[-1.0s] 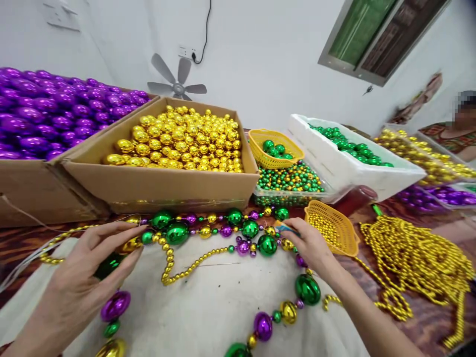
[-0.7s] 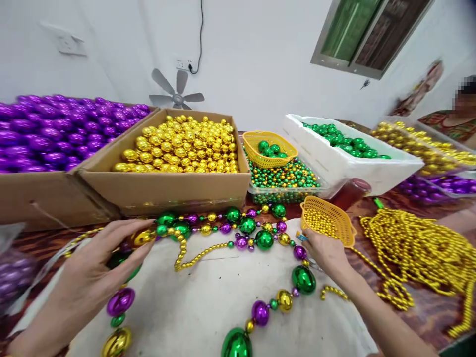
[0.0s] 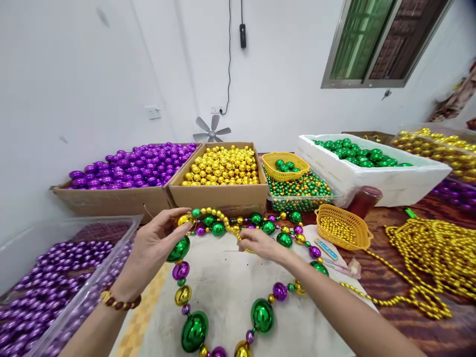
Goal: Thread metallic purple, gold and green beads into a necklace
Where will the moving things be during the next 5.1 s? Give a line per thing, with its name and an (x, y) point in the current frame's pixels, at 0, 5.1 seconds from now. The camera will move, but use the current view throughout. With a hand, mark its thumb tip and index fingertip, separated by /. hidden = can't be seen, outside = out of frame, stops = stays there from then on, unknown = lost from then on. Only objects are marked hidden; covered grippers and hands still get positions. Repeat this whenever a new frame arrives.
left hand: (191, 225)/(190, 211) outside
right hand: (240, 240)/(242, 245) outside

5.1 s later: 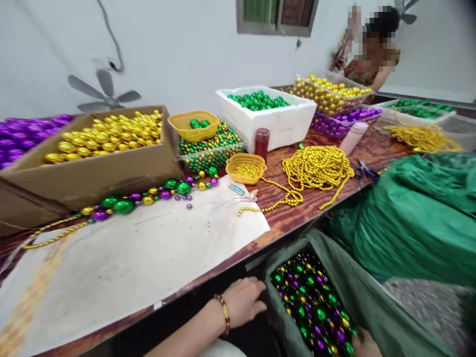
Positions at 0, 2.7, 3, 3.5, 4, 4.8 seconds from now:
long strand of small gold beads: (264, 209) (264, 209) (267, 209) (272, 203) (257, 218) (258, 218)
thin white thread: hidden hidden hidden (197, 215) (210, 215) (214, 220)
left hand: (267, 306)/(267, 294) (67, 225)/(77, 225) (140, 229)/(150, 234) (200, 218)/(209, 220) (208, 211)/(214, 209) (210, 213)/(217, 218)
right hand: (347, 314)/(349, 321) (226, 223)/(229, 227) (226, 217)/(228, 222) (230, 203)/(233, 202) (213, 213)/(220, 215) (218, 223)/(220, 223)

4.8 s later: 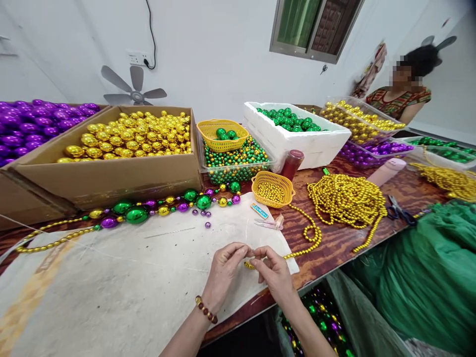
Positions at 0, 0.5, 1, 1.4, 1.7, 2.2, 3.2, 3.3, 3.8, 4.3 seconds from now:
long strand of small gold beads: (292, 255) (298, 251) (268, 249) (261, 261) (258, 258) (258, 257) (261, 264) (261, 263) (260, 266) (287, 255)
thin white thread: (248, 254) (249, 247) (263, 237) (255, 236) (251, 239) (250, 237) (261, 240) (260, 240) (251, 228) hidden
left hand: (247, 247)/(253, 254) (256, 250)/(259, 261) (263, 237)/(263, 237) (260, 238)/(261, 236) (255, 238)/(258, 244) (254, 236)/(255, 240) (257, 244)/(259, 253) (258, 245)/(261, 253) (254, 231)/(254, 238) (246, 236)/(247, 241)
right hand: (251, 258)/(251, 257) (260, 255)/(250, 250) (276, 239)/(265, 242) (263, 239)/(254, 229) (260, 245)/(251, 237) (257, 234)/(251, 237) (273, 220)/(275, 225) (272, 220)/(273, 226) (265, 224)/(259, 228) (244, 251)/(239, 252)

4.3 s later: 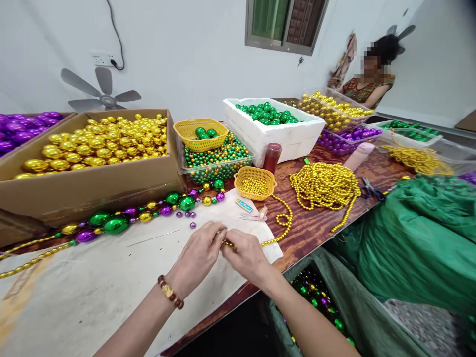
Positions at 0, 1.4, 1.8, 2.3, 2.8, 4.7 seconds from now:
long strand of small gold beads: (264, 243) (207, 218) (119, 301) (110, 335) outside outside
right hand: (225, 245)/(221, 247) (295, 199)/(293, 202) (245, 249)/(246, 249) (207, 285)/(212, 278) (173, 353)/outside outside

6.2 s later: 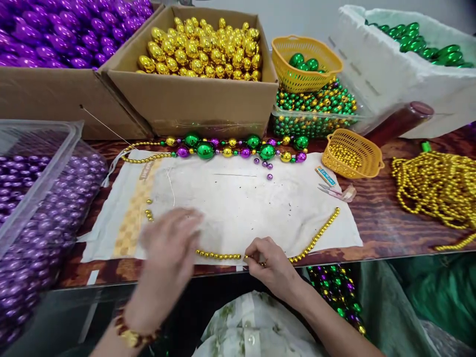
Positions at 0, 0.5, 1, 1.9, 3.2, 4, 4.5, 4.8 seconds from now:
long strand of small gold beads: (234, 257) (250, 246) (254, 230) (197, 273) (320, 220) (392, 200) outside (392, 187)
short strand of small gold beads: hidden hidden hidden hidden (153, 228) (153, 228) (210, 201) (213, 209)
thin white thread: (172, 188) (172, 188) (172, 188) (172, 188) hidden hidden (278, 257) (291, 255)
left hand: (198, 234)/(203, 216) (240, 241)/(236, 249) (203, 238)/(202, 232) (81, 282)/(80, 289) unknown
right hand: (253, 258)/(250, 260) (272, 236)/(271, 234) (333, 223)/(326, 221) (261, 272)/(259, 277) (408, 213)/(407, 215) (444, 180)/(439, 190) outside (413, 186)/(415, 195)

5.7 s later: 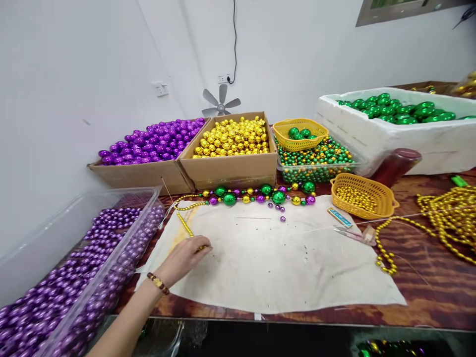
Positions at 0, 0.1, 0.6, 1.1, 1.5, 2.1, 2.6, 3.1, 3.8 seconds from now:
short strand of small gold beads: (184, 224) (173, 221) (182, 217) (201, 208) stops
pink thread snips: (353, 235) (353, 235) (353, 235) hidden hidden hidden (381, 227) (391, 249) (365, 253)
thin white thread: (297, 234) (276, 236) (208, 241) (279, 226) (277, 227) (309, 243) (338, 245) (342, 244) (320, 241)
left hand: (209, 246)/(210, 251) (190, 242)/(191, 245) unknown

